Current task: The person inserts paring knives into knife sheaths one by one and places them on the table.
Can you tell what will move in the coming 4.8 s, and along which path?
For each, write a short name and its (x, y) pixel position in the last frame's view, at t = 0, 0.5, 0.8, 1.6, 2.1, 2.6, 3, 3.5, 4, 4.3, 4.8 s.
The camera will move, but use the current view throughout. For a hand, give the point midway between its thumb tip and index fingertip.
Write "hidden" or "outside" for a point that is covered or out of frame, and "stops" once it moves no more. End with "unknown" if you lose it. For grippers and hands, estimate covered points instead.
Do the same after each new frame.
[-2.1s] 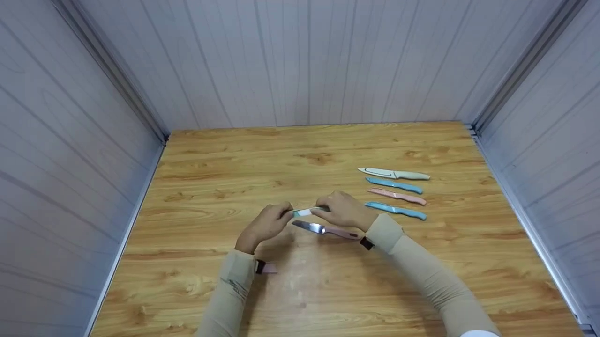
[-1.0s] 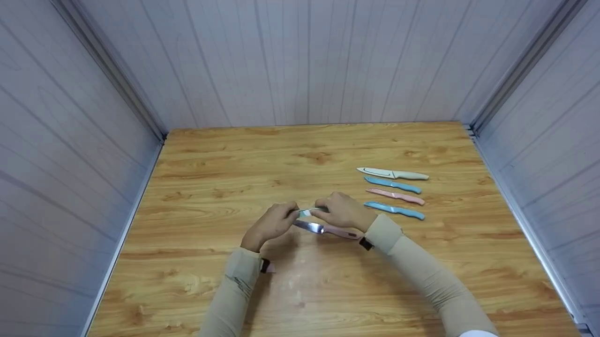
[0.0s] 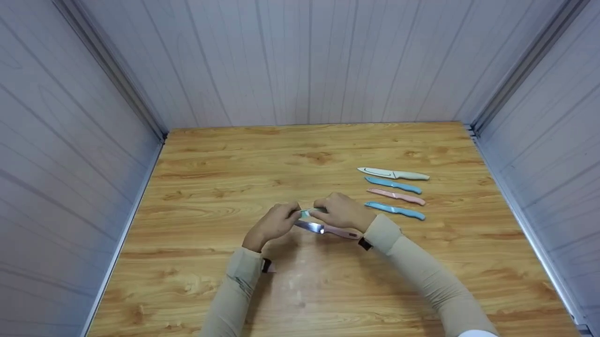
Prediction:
green-handled paring knife: (312, 211) (311, 212) (314, 210) (347, 206) (374, 214) (390, 216) (395, 219) (402, 224) (399, 226) (396, 227) (405, 228)
green knife sheath: (296, 215) (297, 216) (298, 214) (324, 209) (352, 214) (369, 216) (376, 219) (383, 221) stops
pink slotted knife sheath: (272, 270) (272, 270) (272, 270) (272, 270) (272, 270) (272, 270) (262, 264) (264, 263) (262, 252) (259, 245) (265, 230)
left hand: (298, 214) (298, 213) (298, 213) (272, 228) (261, 247) (256, 261) (255, 264) (254, 261) (257, 251) (258, 242) (263, 228)
right hand: (312, 213) (312, 214) (312, 212) (342, 207) (369, 213) (385, 217) (393, 221) (399, 226) (398, 227) (395, 224) (370, 212)

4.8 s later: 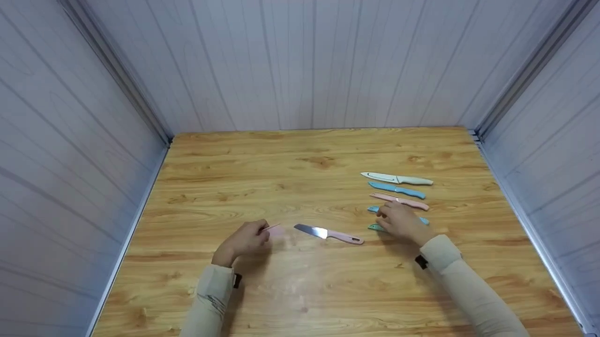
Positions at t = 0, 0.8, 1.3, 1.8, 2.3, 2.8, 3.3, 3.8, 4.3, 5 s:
pink-handled wide-blade knife: (329, 234) (329, 234) (329, 233) (329, 233) (335, 216) stops
pink slotted knife sheath: (268, 233) (278, 216) (280, 216) (279, 216) (281, 216) stops
left hand: (266, 232) (275, 216) (277, 218) (276, 217) (278, 217) (280, 217) stops
right hand: (374, 217) (334, 232) (334, 234) (333, 231) (338, 216) stops

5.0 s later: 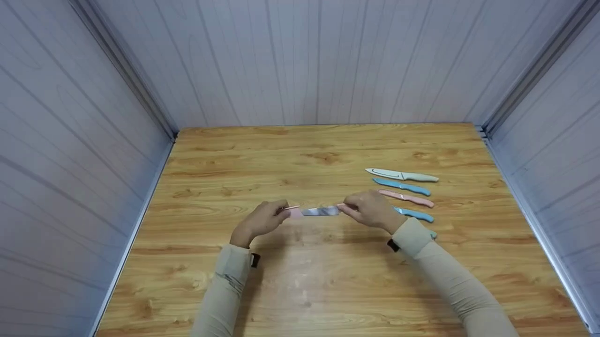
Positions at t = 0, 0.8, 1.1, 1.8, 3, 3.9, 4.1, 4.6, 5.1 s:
pink slotted knife sheath: (289, 213) (293, 214) (296, 216) (298, 217) (306, 219) stops
left hand: (287, 213) (293, 214) (294, 215) (295, 216) (303, 218) stops

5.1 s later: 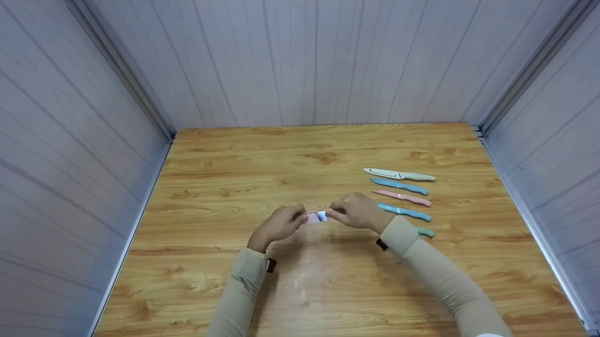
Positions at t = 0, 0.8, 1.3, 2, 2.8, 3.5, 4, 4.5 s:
pink-handled wide-blade knife: (327, 213) (327, 213) (326, 212) (324, 213) (328, 215) (368, 221) (384, 231) (396, 235)
pink slotted knife sheath: (307, 219) (309, 218) (310, 218) (312, 217) (315, 219) (348, 221) (365, 230) (376, 235)
left hand: (305, 218) (306, 217) (307, 216) (310, 216) (312, 218) (293, 219) (286, 220) (287, 220)
right hand: (326, 213) (323, 212) (323, 212) (324, 213) (328, 215) (366, 221) (382, 228) (395, 234)

